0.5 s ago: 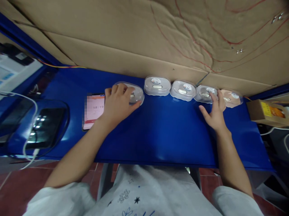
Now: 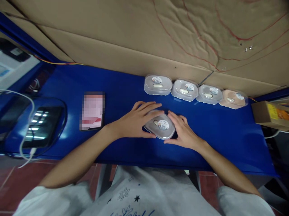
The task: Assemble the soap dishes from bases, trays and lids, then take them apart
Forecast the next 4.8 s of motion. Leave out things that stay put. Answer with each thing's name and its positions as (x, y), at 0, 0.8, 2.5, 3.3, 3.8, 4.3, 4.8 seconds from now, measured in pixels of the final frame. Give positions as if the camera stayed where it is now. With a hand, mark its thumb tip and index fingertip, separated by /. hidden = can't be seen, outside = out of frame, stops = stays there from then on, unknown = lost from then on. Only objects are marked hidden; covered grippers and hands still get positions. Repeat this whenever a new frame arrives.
clear lid with sticker: (160, 125) (127, 87) (127, 79) stops
gray slotted soap tray: (159, 128) (159, 123) (124, 98) (123, 96) stops
cream soap dish base: hidden (160, 123) (155, 126) (140, 124) (116, 119) stops
clear lid with sticker: (158, 83) (158, 83) (158, 83) (158, 83) (158, 83) (158, 96) (157, 89)
gray slotted soap tray: (158, 88) (158, 88) (158, 88) (158, 88) (158, 88) (159, 101) (164, 125)
cream soap dish base: (158, 86) (158, 86) (158, 86) (158, 86) (158, 86) (159, 100) (164, 125)
left hand: (155, 137)/(164, 114) (128, 95)/(124, 80) (125, 105)/(126, 94) (136, 132)/(145, 121) (152, 134)/(154, 128) (154, 120)/(156, 114) (158, 134)/(158, 131)
right hand: (164, 144)/(169, 114) (167, 138)/(171, 113) (167, 137)/(168, 114) (167, 134)/(167, 113) (163, 115)/(160, 98) (162, 109)/(156, 89) (158, 99)/(154, 86)

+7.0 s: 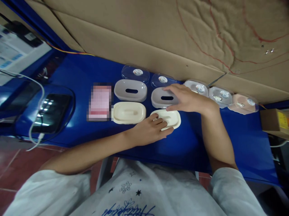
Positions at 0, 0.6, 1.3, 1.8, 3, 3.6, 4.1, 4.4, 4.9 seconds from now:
cream soap dish base: (166, 119) (162, 121) (163, 121) (164, 121) (163, 121) (158, 125) (158, 121) stops
clear lid with sticker: (197, 88) (187, 89) (196, 87) (194, 89) (191, 90) stops
gray slotted soap tray: (196, 91) (185, 93) (191, 99) (194, 111) (192, 111) (187, 144) (185, 150) (191, 156) (227, 159)
cream soap dish base: hidden hidden (191, 99) (194, 111) (193, 112) (188, 144) (187, 150) (191, 156) (196, 161)
left hand: (165, 135)/(169, 129) (161, 132)/(159, 130) (163, 130)/(161, 129) (162, 129)/(160, 128) (162, 127)/(159, 128) (161, 143)/(167, 134) (174, 170)/(185, 130) (184, 176)/(188, 140) (190, 183)/(197, 143)
right hand: (167, 110)/(161, 92) (176, 101)/(172, 78) (191, 100)/(190, 81) (191, 100)/(187, 82) (189, 121)/(185, 98) (192, 157)/(184, 133) (182, 167)/(186, 134) (187, 171)/(191, 145) (203, 172)/(219, 146)

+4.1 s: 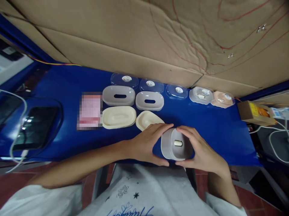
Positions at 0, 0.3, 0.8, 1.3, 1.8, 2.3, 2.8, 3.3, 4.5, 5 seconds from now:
gray slotted soap tray: (177, 144) (183, 149) (213, 147) (184, 110) (178, 104) stops
cream soap dish base: (178, 143) (183, 149) (189, 152) (184, 137) (182, 136) (180, 130) (180, 122) (183, 122) stops
clear lid with sticker: (201, 94) (201, 94) (201, 94) (201, 94) (201, 94) (201, 94) (201, 94) (203, 93) (198, 109) (200, 98)
gray slotted soap tray: (201, 97) (201, 97) (201, 97) (201, 97) (201, 97) (201, 97) (201, 97) (201, 97) (170, 147) (167, 146)
cream soap dish base: (201, 97) (201, 97) (201, 97) (201, 97) (201, 97) (201, 97) (201, 97) (201, 96) (171, 144) (168, 143)
left hand: (169, 164)/(174, 125) (178, 168)/(179, 135) (184, 174)/(186, 137) (170, 145)/(172, 132) (162, 136)/(161, 123) (157, 130)/(160, 114) (154, 124)/(156, 109) (154, 123)/(156, 112) (161, 172)/(172, 130) (159, 173)/(172, 136)
right hand: (176, 161)/(175, 129) (182, 165)/(182, 139) (195, 162)/(206, 137) (180, 119)/(180, 104) (181, 137)/(177, 130) (177, 137)/(172, 135) (182, 129)/(168, 128) (199, 106)/(203, 95) (197, 124)/(197, 102) (199, 107)/(201, 98)

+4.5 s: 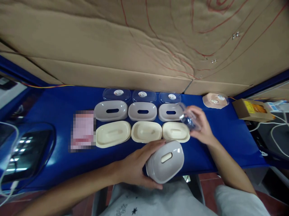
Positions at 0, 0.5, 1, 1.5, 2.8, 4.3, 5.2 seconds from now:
clear lid with sticker: (189, 118) (193, 103) (192, 100) stops
gray slotted soap tray: (165, 161) (161, 162) (160, 154) (161, 148) (194, 115) stops
cream soap dish base: (166, 158) (163, 157) (162, 151) (163, 149) (162, 153) (202, 132) (202, 132)
clear lid with sticker: (216, 99) (216, 99) (216, 99) (216, 99) (216, 99) (220, 107) (199, 126)
pink slotted soap tray: (214, 102) (214, 102) (214, 102) (214, 102) (214, 102) (217, 109) (186, 127)
cream soap dish base: (214, 102) (214, 102) (214, 102) (214, 102) (214, 102) (218, 109) (193, 131)
left hand: (159, 190)/(165, 143) (157, 190)/(166, 150) (155, 183)/(158, 133) (155, 173)/(155, 127) (160, 176)/(162, 137) (158, 163)/(166, 153) (160, 182)/(155, 127)
right hand: (191, 132)/(189, 109) (194, 111)/(195, 102) (192, 115)/(190, 106) (173, 166)/(162, 136) (170, 172)/(159, 145) (213, 113)/(220, 103) (191, 146)/(201, 120)

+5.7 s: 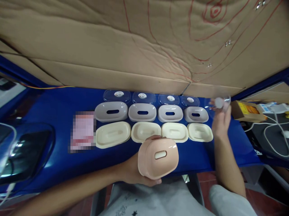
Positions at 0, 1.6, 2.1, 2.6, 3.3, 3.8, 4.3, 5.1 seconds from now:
clear lid with sticker: (220, 103) (208, 103) stops
pink slotted soap tray: (158, 157) (161, 143) (199, 124) (217, 115) (214, 115) stops
cream soap dish base: (160, 155) (147, 155) (153, 152) (153, 153) (155, 152) (228, 134) (223, 133) (218, 130)
left hand: (159, 190)/(159, 133) (159, 175)/(165, 138) (157, 179)/(161, 134) (157, 182)/(162, 137) (161, 179)/(161, 130) (159, 160)/(167, 151) (142, 147)/(143, 133) (133, 145)/(132, 133)
right hand: (224, 109)/(222, 99) (174, 164)/(162, 137) unknown

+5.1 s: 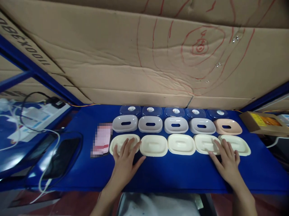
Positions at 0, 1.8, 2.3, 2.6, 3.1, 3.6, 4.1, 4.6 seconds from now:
gray slotted soap tray: (125, 124) (125, 124) (125, 124) (127, 124) (124, 134) (127, 145) (132, 140) (129, 140)
cream soap dish base: (125, 144) (125, 144) (125, 144) (125, 144) (125, 144) (125, 144) (131, 139) (129, 139)
left hand: (142, 154)/(141, 143) (132, 129)/(133, 120) (128, 118)/(126, 108) (131, 131)/(131, 115) (125, 141)/(126, 119) (127, 153)/(131, 131) (133, 151)/(135, 127) (134, 120)/(134, 105)

